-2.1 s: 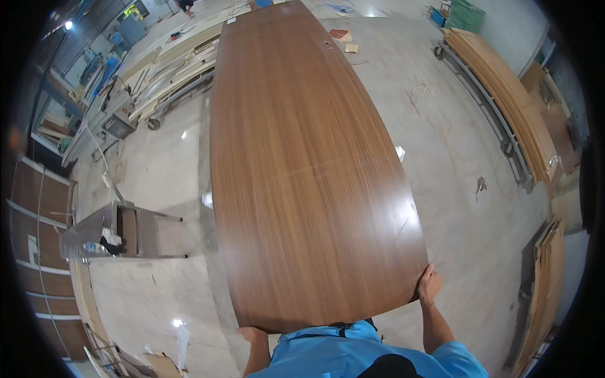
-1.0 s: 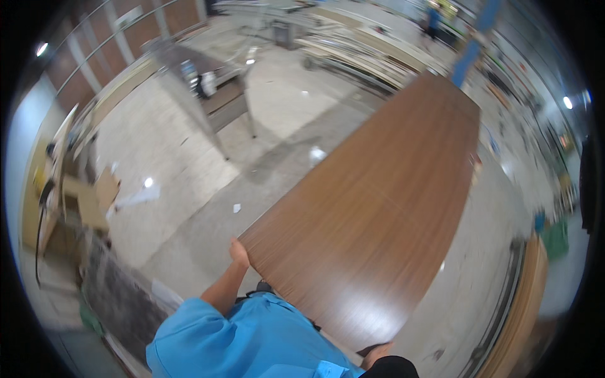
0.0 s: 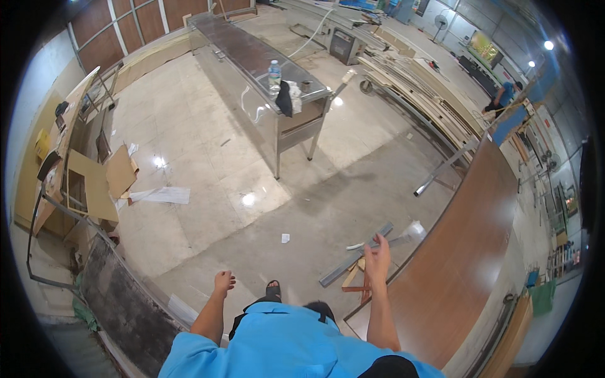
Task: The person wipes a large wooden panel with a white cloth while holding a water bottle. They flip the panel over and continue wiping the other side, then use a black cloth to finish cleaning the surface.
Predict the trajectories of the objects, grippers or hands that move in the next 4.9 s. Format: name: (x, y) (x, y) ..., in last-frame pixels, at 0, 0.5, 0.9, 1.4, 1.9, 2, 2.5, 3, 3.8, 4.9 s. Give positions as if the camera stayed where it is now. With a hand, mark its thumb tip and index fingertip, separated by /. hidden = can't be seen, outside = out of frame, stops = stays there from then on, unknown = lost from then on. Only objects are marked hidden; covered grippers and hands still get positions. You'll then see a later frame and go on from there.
bunch of black and white cloths: (288, 98) (288, 98) (285, 102) (300, 138) (382, 299) (397, 280) (388, 351) (411, 342) (387, 298) (464, 275)
left hand: (230, 272)/(230, 273) (209, 275)/(211, 278) (225, 158)/(213, 152) (276, 93)/(262, 82) (253, 122)/(245, 118) (267, 134)/(263, 129) (344, 182)/(349, 180) (375, 185)/(375, 185) (445, 240)/(452, 235) (439, 240)/(448, 236)
right hand: (367, 248)/(379, 235) (299, 136)/(304, 121) (283, 108)/(285, 99) (303, 140)/(309, 136) (381, 283)/(385, 290) (401, 260)/(401, 267) (397, 344)/(393, 352) (415, 333)/(412, 335) (376, 316)/(379, 327) (452, 277)/(457, 282)

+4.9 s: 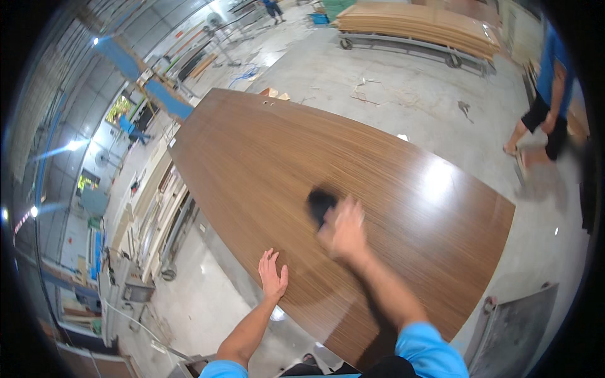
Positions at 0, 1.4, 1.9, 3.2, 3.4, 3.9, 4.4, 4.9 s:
bunch of black and white cloths: (326, 210) (282, 175) (300, 195) (272, 151) (191, 171) (232, 135) (212, 98) (181, 132)
left hand: (285, 267)/(277, 254) (244, 309)/(246, 310) (206, 298)/(211, 300) (174, 291)/(178, 293) (174, 248)/(176, 250) (178, 166)/(178, 167) (183, 158)/(181, 154) (182, 161)/(182, 159)
right hand: (333, 236)/(340, 215) (284, 196)/(293, 182) (288, 199)/(301, 191) (268, 158)/(273, 148) (196, 182)/(193, 173) (230, 143)/(232, 135) (212, 107)/(213, 102) (186, 130)/(186, 126)

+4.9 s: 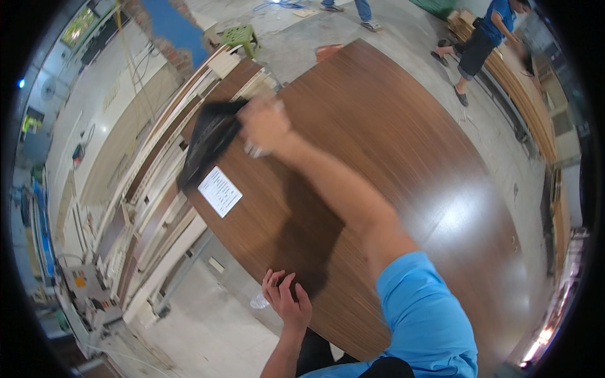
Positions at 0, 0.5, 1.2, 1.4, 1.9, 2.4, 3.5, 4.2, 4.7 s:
bunch of black and white cloths: (227, 132) (433, 154) (508, 308) (451, 248) (491, 362) (456, 334) (475, 350) (486, 371) (494, 356)
left hand: (298, 286)/(292, 277) (301, 279)/(289, 270) (287, 279)/(269, 267) (279, 268)/(259, 252) (271, 281)/(259, 268) (444, 359)/(453, 347) (467, 355)/(478, 349) (477, 377)/(485, 372) (489, 360)/(492, 357)
right hand: (252, 132)/(250, 117) (417, 161)/(423, 147) (504, 291)/(499, 294) (444, 267)/(445, 262) (486, 356)/(485, 359) (427, 352)/(442, 345) outside outside outside

